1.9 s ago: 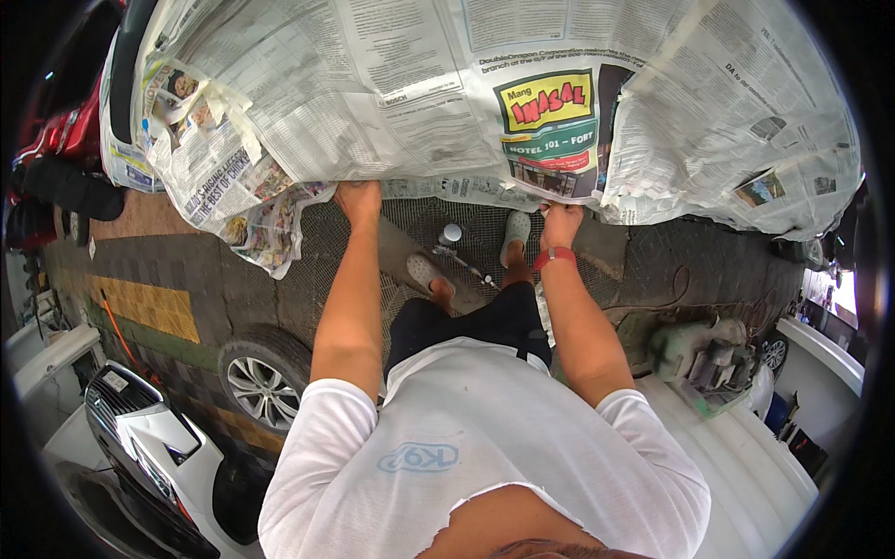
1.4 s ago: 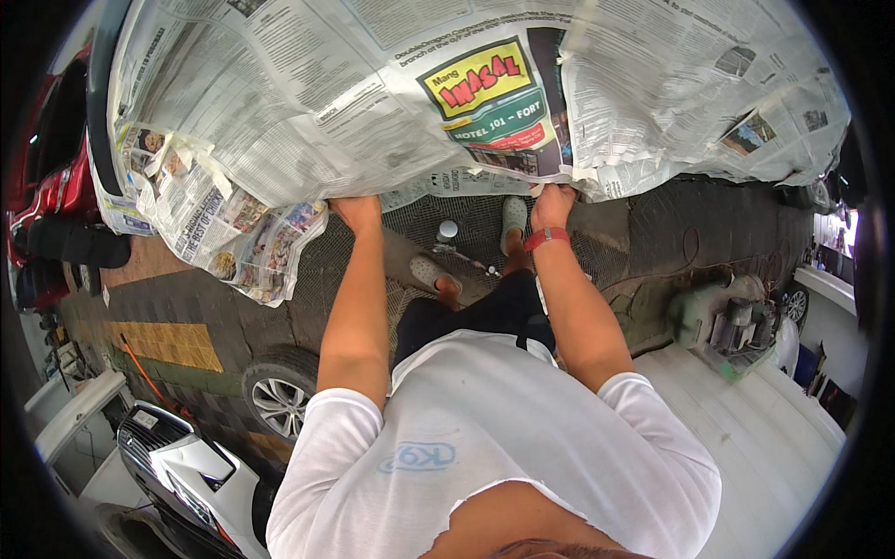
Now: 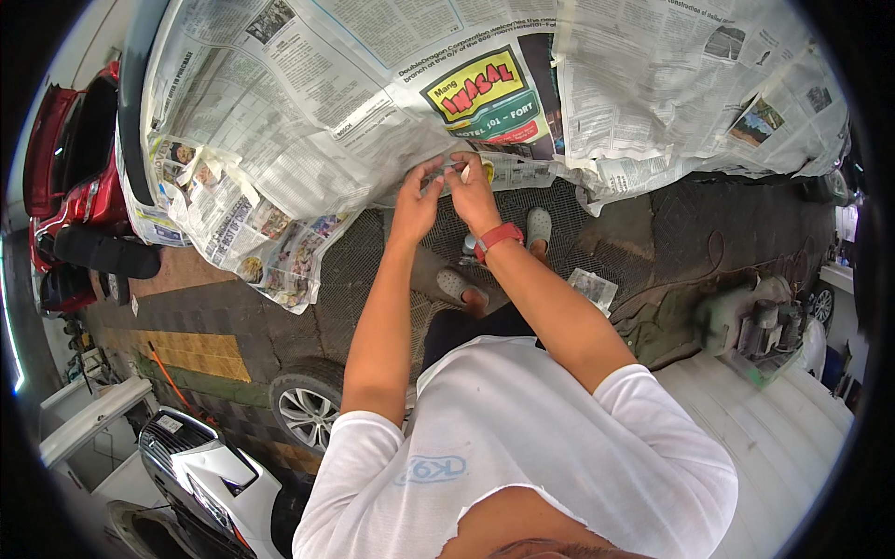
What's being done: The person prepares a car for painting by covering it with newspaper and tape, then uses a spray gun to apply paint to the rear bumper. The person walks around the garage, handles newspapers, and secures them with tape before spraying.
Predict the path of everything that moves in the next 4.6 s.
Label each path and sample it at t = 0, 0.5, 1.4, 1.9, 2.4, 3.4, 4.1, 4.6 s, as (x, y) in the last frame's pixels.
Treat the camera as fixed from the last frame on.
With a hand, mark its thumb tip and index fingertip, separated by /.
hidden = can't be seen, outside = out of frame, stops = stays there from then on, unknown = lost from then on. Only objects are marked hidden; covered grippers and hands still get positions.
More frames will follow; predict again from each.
masking tape roll: (464, 172) (486, 193) (470, 189) (468, 187) (470, 188) (458, 190) (463, 188) (470, 189)
newspaper sheet with yellow and green ad: (366, 98) (359, 97) (360, 96) (354, 92) (349, 92) (359, 65) (353, 66) (353, 71)
left hand: (441, 182)/(439, 167) (454, 194)/(452, 171) (463, 201)/(453, 181) (459, 194)/(451, 181) (456, 188)/(450, 178) (443, 192)/(434, 184) (446, 185)/(438, 178) (450, 184)/(445, 177)
right hand: (447, 170)/(455, 158) (493, 217)/(486, 195) (468, 212)/(467, 179) (461, 210)/(463, 180) (461, 210)/(464, 179) (454, 208)/(454, 195) (458, 204)/(456, 191) (461, 205)/(460, 186)

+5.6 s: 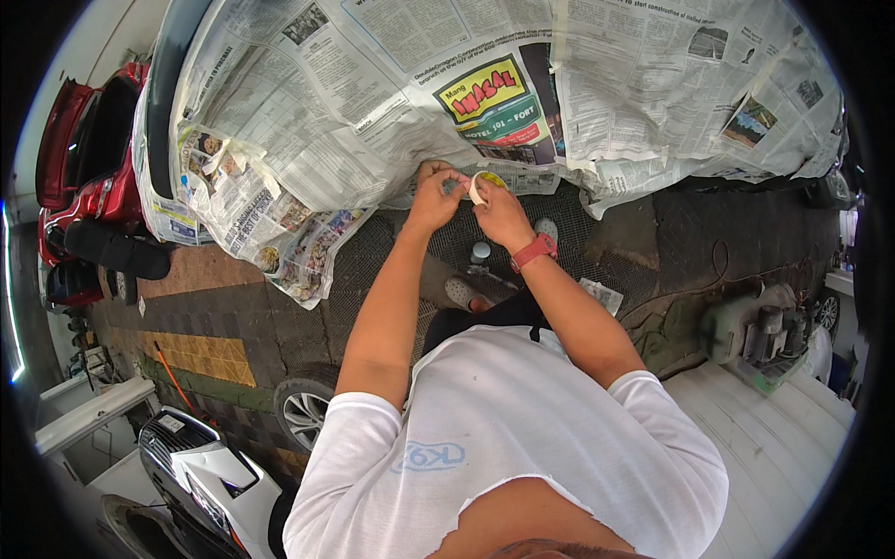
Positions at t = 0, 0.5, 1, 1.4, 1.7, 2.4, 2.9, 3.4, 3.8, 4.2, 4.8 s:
masking tape roll: (487, 186) (482, 185) hidden hidden hidden (543, 244) (521, 189) (487, 182) (514, 204) (511, 175) (513, 173)
newspaper sheet with yellow and green ad: (380, 95) (381, 93) (384, 93) (382, 88) (381, 93) (382, 94) (362, 99) stops
strip of masking tape: hidden hidden hidden hidden hidden hidden hidden hidden (484, 194) (460, 188) (402, 217)
left hand: (467, 186)/(463, 178) (465, 183)/(463, 175) (474, 171)/(463, 163) (476, 159)/(458, 162) (474, 164)/(482, 179) (473, 168)/(493, 171) (488, 166)/(488, 167) (477, 182)/(475, 180) (476, 177)/(476, 177) (435, 182)/(441, 177) (390, 229)/(392, 220)
right hand: (481, 205)/(478, 183) (476, 201)/(475, 183) (511, 188)/(512, 198) (504, 169)/(508, 185) (505, 173)/(506, 183) (544, 221)/(540, 224) (519, 203)/(529, 168) (483, 195)/(483, 167) (496, 218)/(500, 212) (490, 210)/(485, 175) (492, 207)/(487, 174)

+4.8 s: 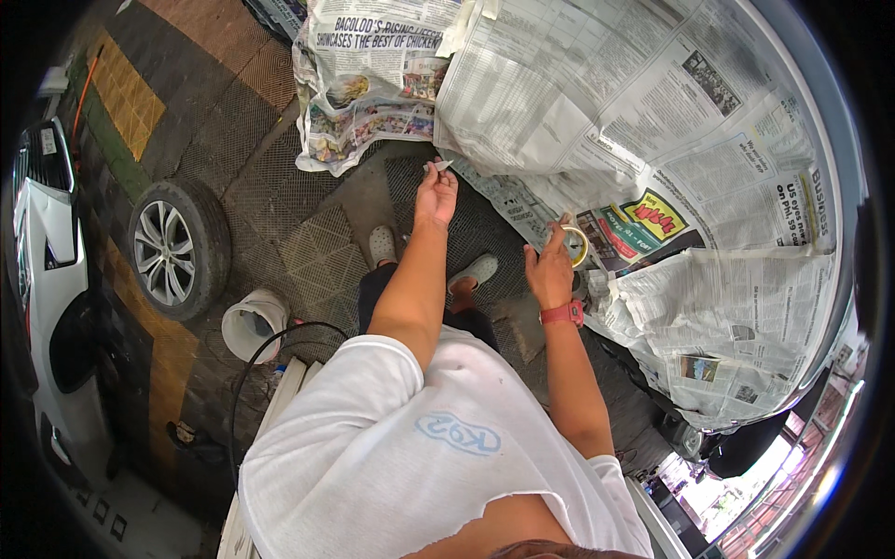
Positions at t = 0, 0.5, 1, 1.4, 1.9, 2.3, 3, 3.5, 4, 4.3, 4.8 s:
masking tape roll: (572, 246) (574, 245) (574, 246) (573, 247) (574, 246) (579, 245) (479, 279) (523, 340) (517, 310) (514, 292) (507, 261)
strip of masking tape: (443, 165) (444, 147) (447, 140) (451, 138) hidden hidden hidden hidden hidden hidden hidden
left hand: (424, 162)/(431, 157) (451, 145)/(446, 140) (458, 138)/(443, 138) (464, 141)/(444, 137) (468, 144)/(438, 141) (442, 126)/(419, 124) (485, 229)/(482, 227) (403, 124)/(405, 123) (405, 123)/(409, 123) (414, 124)/(416, 127) (433, 245)/(426, 231)
right hand: (530, 247)/(555, 224) (530, 247)/(555, 225) (531, 248)/(556, 225) (531, 249)/(555, 226) (531, 249)/(556, 226) (543, 245)/(566, 222) (486, 264)/(490, 254) (504, 335)/(508, 336) (481, 415)/(483, 419) (501, 389)/(505, 390) (507, 274)/(512, 259)

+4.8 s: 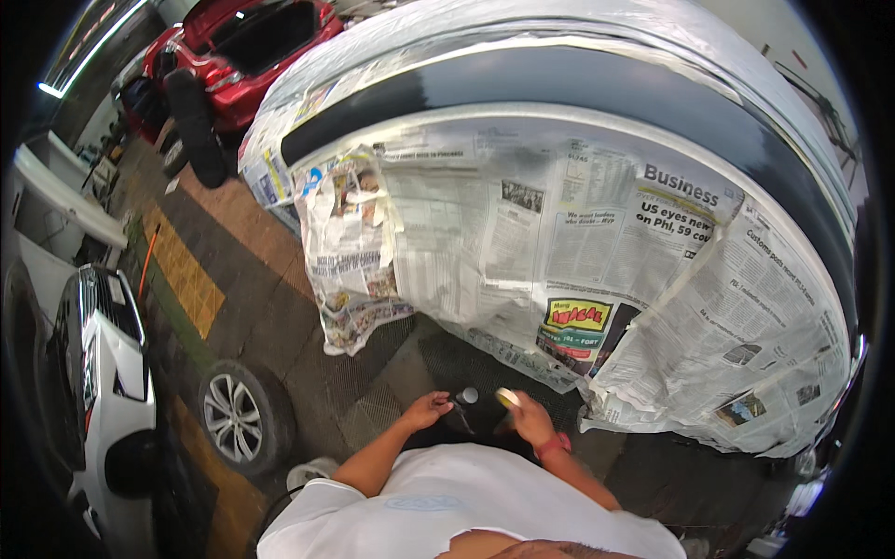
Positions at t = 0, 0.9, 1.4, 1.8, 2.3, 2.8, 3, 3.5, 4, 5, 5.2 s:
masking tape roll: (508, 398) (249, 288) (259, 104) (331, 51) (333, 76) hidden hidden hidden hidden hidden hidden
metal spray gun with cup: (466, 401) (466, 401) (466, 401) (466, 401) (466, 401) (466, 401) (466, 401) (464, 399) (413, 418) outside (365, 548)
left hand: (449, 401)/(445, 392) (249, 298)/(249, 296) (250, 117)/(253, 109) (328, 61)/(333, 56) (332, 71)/(327, 62) (256, 221)/(256, 215) (310, 353)/(307, 340) (346, 363)/(334, 371) (337, 375)/(326, 379) (364, 398)/(386, 379) (305, 357)/(353, 350)
right hand: (510, 408)/(512, 395) (430, 400)/(445, 400) (368, 373)/(385, 372) (320, 422)/(323, 429) (283, 416)/(283, 421) (373, 471)/(379, 477) (402, 457)/(411, 461) (457, 416)/(468, 411) (400, 429)/(408, 422) (288, 529)/(353, 510) (293, 551)/(376, 487)

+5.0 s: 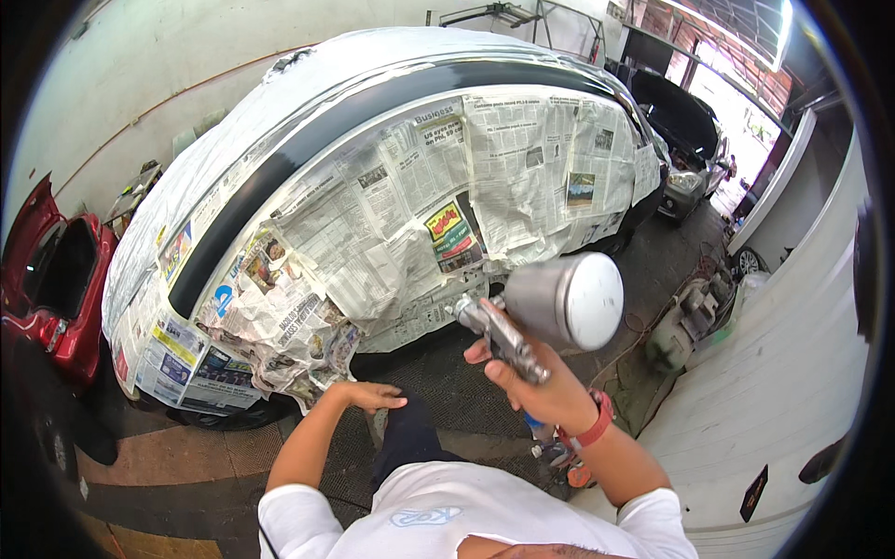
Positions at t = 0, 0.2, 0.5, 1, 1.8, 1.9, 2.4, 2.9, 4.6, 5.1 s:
masking tape roll: hidden hidden hidden hidden (165, 235) (164, 235) (157, 238) (353, 234) (532, 318) (519, 310)
metal spray gun with cup: (531, 319) (512, 283) (460, 244) (448, 212) (457, 229) (479, 232) (490, 224) (451, 208) (563, 311) (553, 306)
left hand: (400, 400)/(394, 392) (348, 348)/(368, 325) (458, 349)/(464, 349) (457, 305)/(470, 306) (164, 233)/(162, 237) (158, 238)/(155, 242) (155, 236)/(151, 236) (324, 218)/(336, 231) (536, 308)/(526, 299) (526, 312)/(517, 285)
right hand: (488, 369)/(485, 313) (508, 334)/(473, 294) (454, 264)/(426, 279) (445, 220)/(428, 233) (479, 244)/(475, 243) (496, 256)/(490, 260) (506, 255)/(505, 275) (439, 233)/(452, 231) (535, 331)/(551, 301) (531, 324)/(542, 307)

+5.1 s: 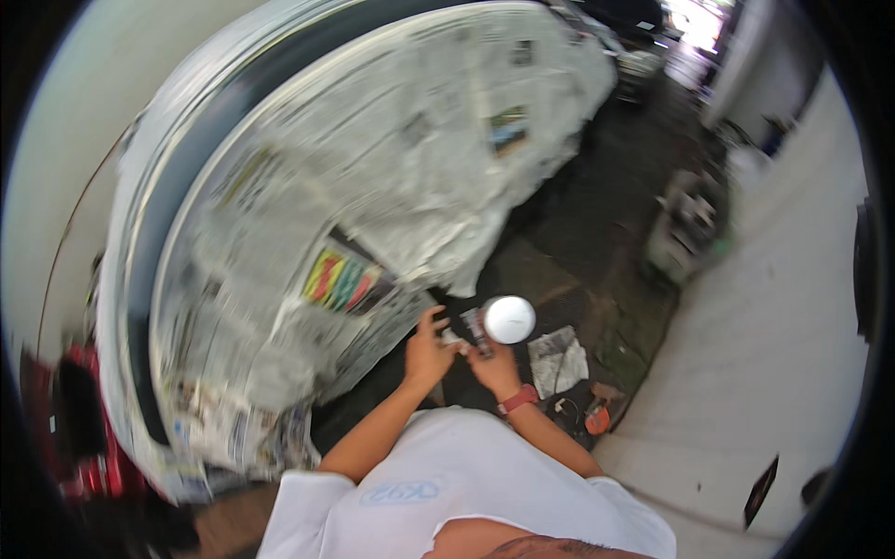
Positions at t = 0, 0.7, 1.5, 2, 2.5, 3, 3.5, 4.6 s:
masking tape roll: (453, 340) (457, 358) (441, 339) (461, 350) (481, 361) (485, 361) (482, 365) (477, 369)
metal spray gun with cup: (494, 324) (482, 328) (479, 322) (502, 309) (515, 326) (522, 328) (519, 332) (513, 336)
strip of masking tape: hidden hidden hidden hidden (264, 114) (272, 105) (219, 138) (273, 113)
left hand: (461, 343)/(441, 312) (448, 352)/(449, 343) (453, 345)/(445, 330) (470, 361)/(483, 351) (286, 151)/(259, 106) (290, 148)/(275, 95) (224, 137)/(187, 124) (273, 140)/(275, 119)
right hand: (473, 348)/(483, 322) (464, 358)/(474, 353) (464, 350)/(466, 316) (474, 342)/(481, 308) (487, 355)/(497, 319) (493, 356)/(503, 321) (491, 359)/(499, 325) (486, 363)/(493, 330)

